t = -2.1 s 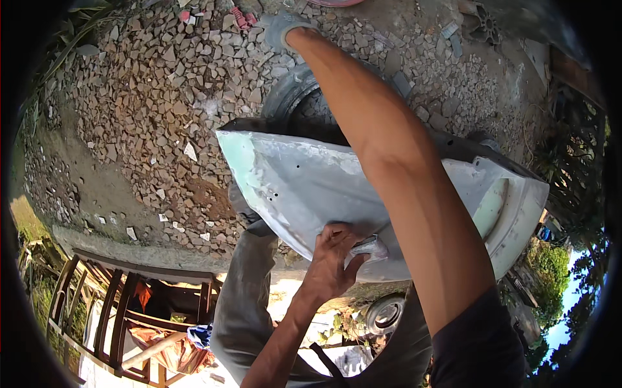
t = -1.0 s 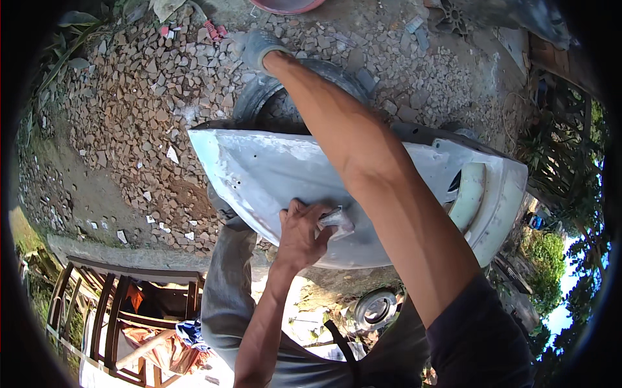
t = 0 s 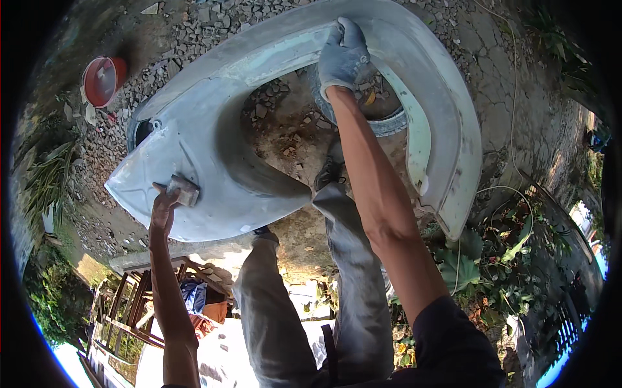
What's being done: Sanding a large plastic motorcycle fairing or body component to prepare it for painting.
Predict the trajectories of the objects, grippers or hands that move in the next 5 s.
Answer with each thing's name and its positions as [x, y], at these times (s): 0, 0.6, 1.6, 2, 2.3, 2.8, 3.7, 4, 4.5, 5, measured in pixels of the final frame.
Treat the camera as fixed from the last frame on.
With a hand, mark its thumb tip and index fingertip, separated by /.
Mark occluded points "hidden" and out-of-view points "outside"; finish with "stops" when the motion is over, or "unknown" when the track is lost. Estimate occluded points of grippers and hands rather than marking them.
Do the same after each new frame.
small paintbrush with pale bristles: [341, 29] [302, 40] [231, 71] [402, 26] [339, 39] [415, 55] [324, 55] [339, 48] [284, 66] [265, 66]
left hand: [174, 193]/[177, 185] [185, 187]/[189, 177] [185, 188]/[189, 181] [188, 186]/[192, 178] [179, 192]/[180, 181] [181, 192]/[183, 181] [180, 192]/[180, 181] [184, 191]/[186, 179] [184, 190]/[187, 180] [189, 187]/[190, 177]
right hand: [339, 25]/[342, 18] [299, 40]/[301, 32] [262, 80]/[244, 73] [399, 29]/[403, 20] [342, 47]/[340, 35] [409, 59]/[414, 48] [328, 62]/[324, 49] [340, 58]/[338, 44] [290, 80]/[284, 68] [295, 97]/[279, 85]

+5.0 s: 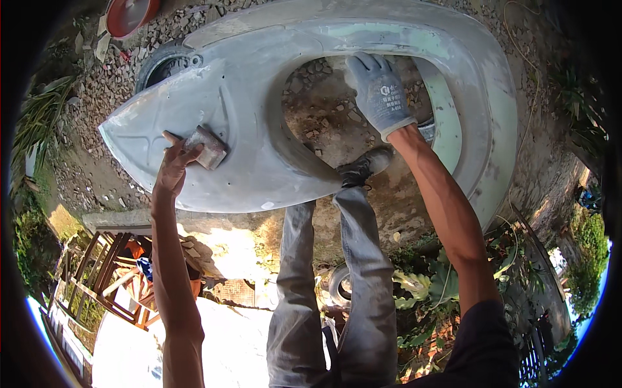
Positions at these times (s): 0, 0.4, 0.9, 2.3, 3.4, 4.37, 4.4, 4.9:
small paintbrush with pale bristles: [336, 37] [321, 32] [326, 47] [452, 56] [320, 53] [288, 65] [288, 61] [393, 36]
right hand: [355, 78]/[344, 61] [336, 49]/[324, 38] [341, 70]/[329, 54] [453, 59]/[457, 55] [337, 64]/[335, 55] [307, 60]/[301, 50] [301, 66]/[295, 56] [398, 42]/[400, 36]

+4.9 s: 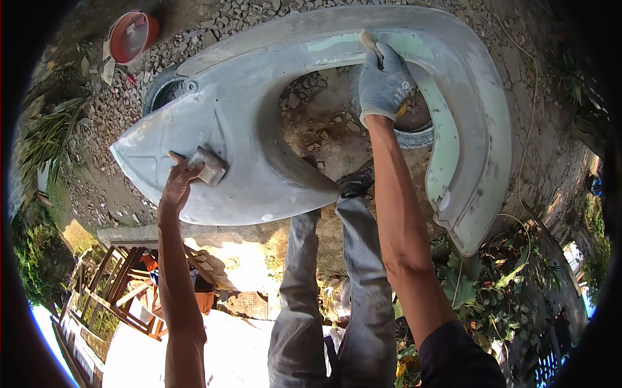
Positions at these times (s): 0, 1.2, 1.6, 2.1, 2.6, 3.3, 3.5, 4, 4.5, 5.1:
small paintbrush with pale bristles: [370, 44] [375, 56] [392, 79] [406, 38] [410, 45] [282, 71] [269, 76] [249, 59] [288, 113] [329, 88]
left hand: [199, 167]/[200, 154] [187, 172]/[188, 158] [192, 170]/[195, 158] [188, 170]/[191, 158] [189, 170]/[193, 160] [195, 169]/[197, 157] [195, 169]/[198, 157] [198, 165]/[201, 153] [200, 167]/[204, 155] [192, 171]/[194, 156]
right hand: [375, 49]/[377, 42] [378, 62]/[382, 57] [398, 85]/[400, 79] [413, 44]/[419, 37] [417, 51]/[417, 46] [289, 74]/[286, 68] [277, 85]/[272, 79] [259, 63]/[252, 62] [296, 111]/[290, 105] [338, 95]/[338, 85]

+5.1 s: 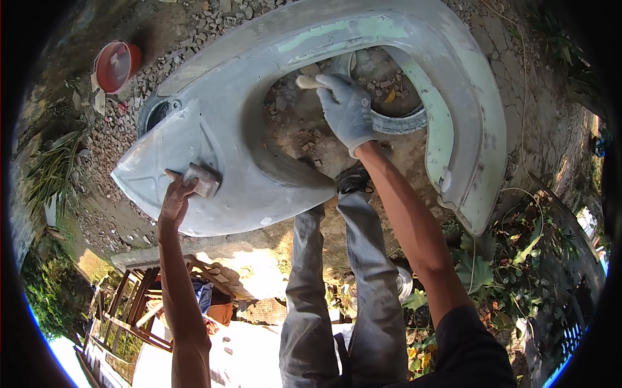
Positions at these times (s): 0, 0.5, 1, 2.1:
small paintbrush with pale bristles: [310, 82] [240, 73] [210, 136] [205, 135]
left hand: [192, 183]/[193, 169] [192, 181]/[195, 170] [207, 167]/[204, 158] [280, 245]/[273, 236]
right hand: [321, 89]/[320, 79] [250, 86]/[249, 80] [219, 160]/[222, 155] [475, 250]/[471, 244]

